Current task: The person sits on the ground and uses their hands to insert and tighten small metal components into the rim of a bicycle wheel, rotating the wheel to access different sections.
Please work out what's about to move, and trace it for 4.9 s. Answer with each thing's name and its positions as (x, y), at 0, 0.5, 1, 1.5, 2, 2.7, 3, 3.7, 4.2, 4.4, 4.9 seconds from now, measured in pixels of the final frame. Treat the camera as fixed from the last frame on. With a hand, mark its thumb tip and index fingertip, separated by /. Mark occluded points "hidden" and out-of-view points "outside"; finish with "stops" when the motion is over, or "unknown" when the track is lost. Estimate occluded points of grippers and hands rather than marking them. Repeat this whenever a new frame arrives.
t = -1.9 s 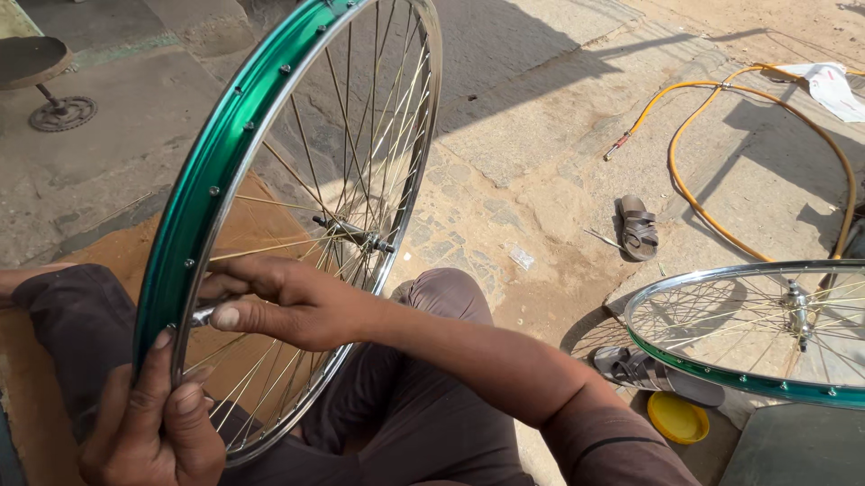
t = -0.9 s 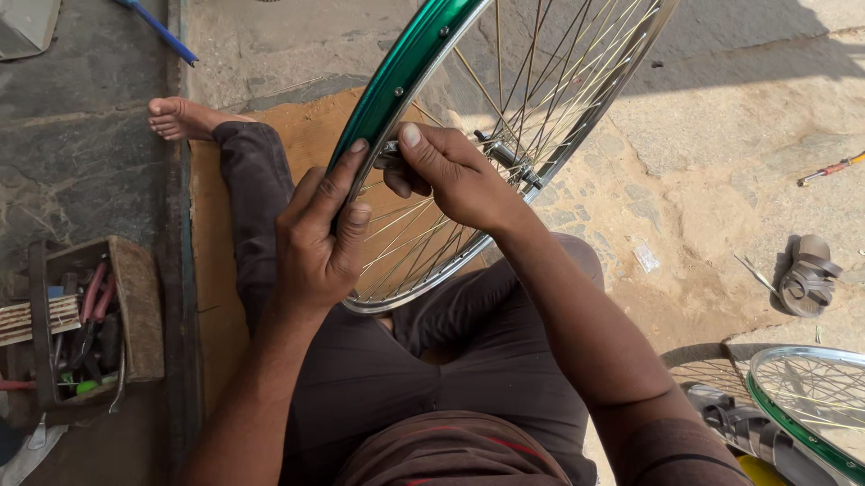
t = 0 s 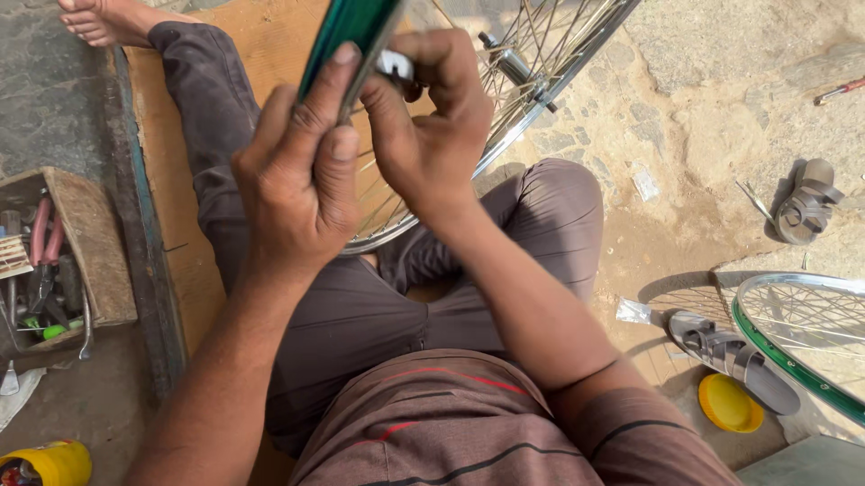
green-rimmed bicycle wheel: (493, 68) (516, 33) (536, 24) (528, 13) (523, 17) (510, 20) (449, 81) (336, 122) (337, 86) (379, 71) (480, 67)
round metal spoke wrench: (395, 65) (381, 85) (383, 84) (407, 83) (356, 55) (442, 159) (442, 159) (442, 159) (495, 143) (506, 161) (513, 188)
left hand: (346, 137)/(339, 72) (350, 148)/(341, 83) (350, 136)/(322, 58) (357, 124)/(325, 39) (336, 118)/(326, 48) (346, 92)/outside (284, 65)/(269, 27) (201, 234)/(204, 230) (193, 236)/(196, 237) (148, 181)/(153, 185) (283, 103)/(241, 17)
right hand: (323, 93)/(344, 49) (332, 113)/(342, 72) (351, 74)/(374, 55) (416, 72)/(443, 24) (370, 60)/(349, 36) (415, 85)/(407, 54) (492, 210)/(489, 204) (463, 183)/(462, 152) (499, 164)/(498, 152) (516, 184)/(503, 158) (476, 191)/(478, 127)

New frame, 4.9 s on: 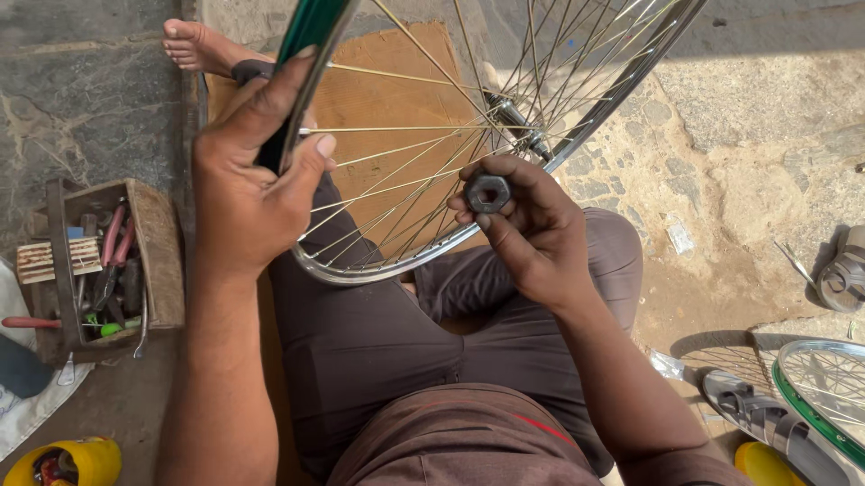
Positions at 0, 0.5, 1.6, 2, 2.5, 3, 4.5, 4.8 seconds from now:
green-rimmed bicycle wheel: (487, 115) (510, 126) (522, 126) (523, 118) (550, 131) (564, 125) (571, 104) (575, 65)
round metal spoke wrench: (488, 194) (466, 173) (390, 167) (413, 164) (437, 160) (484, 169) (484, 119) (527, 71)
left hand: (328, 133)/(307, 68) (358, 201)/(345, 143) (356, 209)/(354, 159) (375, 198)/(345, 129) (398, 199)/(401, 143) (428, 212)/(421, 156) (444, 169)/(429, 111) (457, 202)/(441, 135)
right hand: (483, 220)/(487, 165) (446, 199)/(465, 141) (389, 171)/(368, 135) (393, 146)/(384, 111) (434, 157)/(415, 109) (449, 202)/(432, 159) (439, 149)/(434, 115) (491, 96)/(493, 77)

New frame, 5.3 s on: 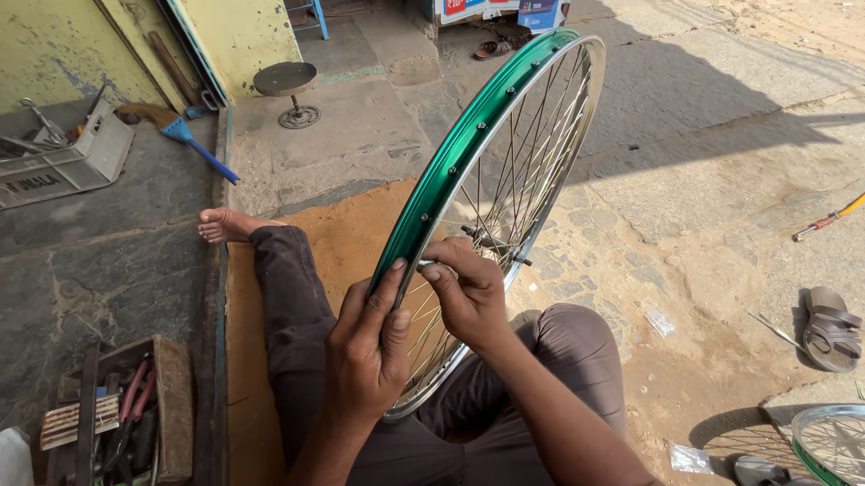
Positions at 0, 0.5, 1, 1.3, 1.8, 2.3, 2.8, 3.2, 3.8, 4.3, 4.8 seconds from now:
green-rimmed bicycle wheel: (487, 223) (495, 218) (498, 230) (484, 217) (507, 212) (506, 209) (498, 193) (504, 216) (508, 224) (501, 228) (517, 218)
round metal spoke wrench: (427, 265) (422, 272) (417, 281) (419, 261) (431, 260) (450, 253) (470, 245) (419, 260) (422, 274) (434, 273) (446, 272)
left hand: (406, 305)/(397, 259) (394, 311)/(394, 269) (389, 314)/(391, 271) (398, 302)/(395, 260) (400, 303)/(397, 263) (404, 336)/(367, 282) (401, 286)/(397, 239) (403, 289)/(402, 252) (406, 301)/(403, 264) (402, 306)/(396, 268) (421, 305)/(416, 269)
right hand: (429, 258)/(423, 240) (422, 260)/(397, 257) (397, 292)/(386, 249) (399, 254)/(397, 240) (391, 283)/(404, 266) (432, 315)/(415, 313) (451, 258)/(458, 217) (420, 261)/(400, 256) (408, 273)/(399, 244) (426, 274)/(403, 233) (418, 279)/(414, 261)

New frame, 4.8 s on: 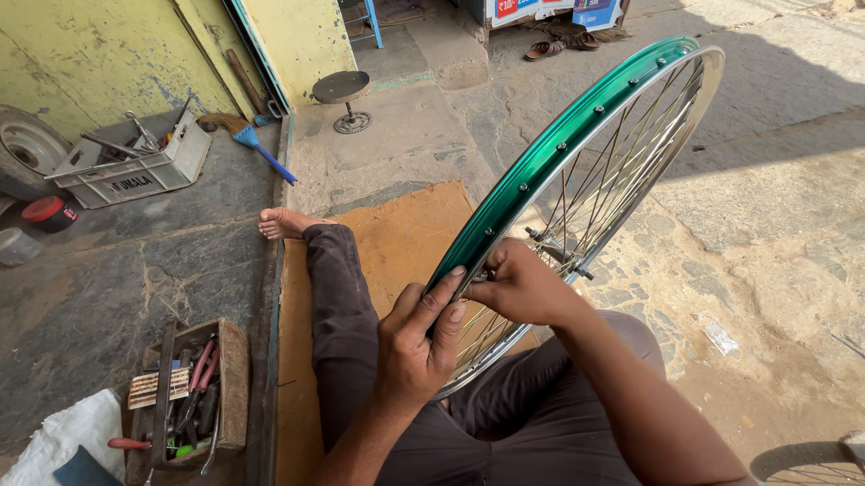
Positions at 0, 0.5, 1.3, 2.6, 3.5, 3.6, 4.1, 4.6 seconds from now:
green-rimmed bicycle wheel: (561, 223) (570, 215) (560, 224) (540, 212) (534, 222) (533, 219) (543, 215) (538, 233)
round metal spoke wrench: (487, 274) (506, 244) hidden (449, 267) (461, 259) (454, 250) (477, 253) (457, 252)
left hand: (459, 303)/(456, 268) (473, 306)/(463, 261) (459, 308)/(455, 265) (434, 298)/(422, 255) (439, 289)/(425, 244) (442, 275)/(426, 229) (438, 287)/(435, 228) (442, 282)/(433, 234)
right hand: (459, 279)/(456, 261) (488, 255)/(503, 231) (473, 279)/(460, 262) (427, 285)/(427, 266) (460, 258)/(436, 246) (451, 270)/(429, 257) (459, 266)/(481, 217) (460, 244)/(440, 220)

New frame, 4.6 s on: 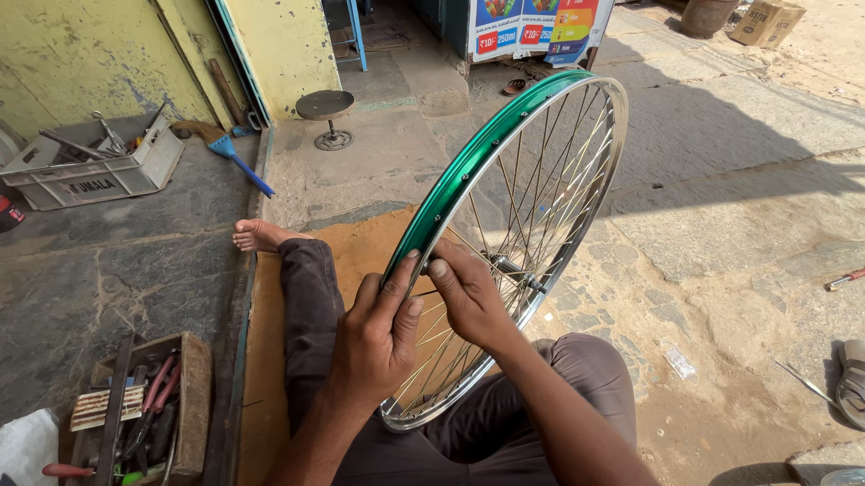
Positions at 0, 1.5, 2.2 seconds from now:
green-rimmed bicycle wheel: (507, 250) (525, 243) (523, 231)
round metal spoke wrench: (430, 267) (459, 270) (470, 235)
left hand: (416, 296)/(407, 249) (443, 297)/(442, 253) (438, 312)/(427, 261)
right hand: (433, 259)/(414, 236) (421, 258)/(425, 244) (465, 240)/(466, 221)

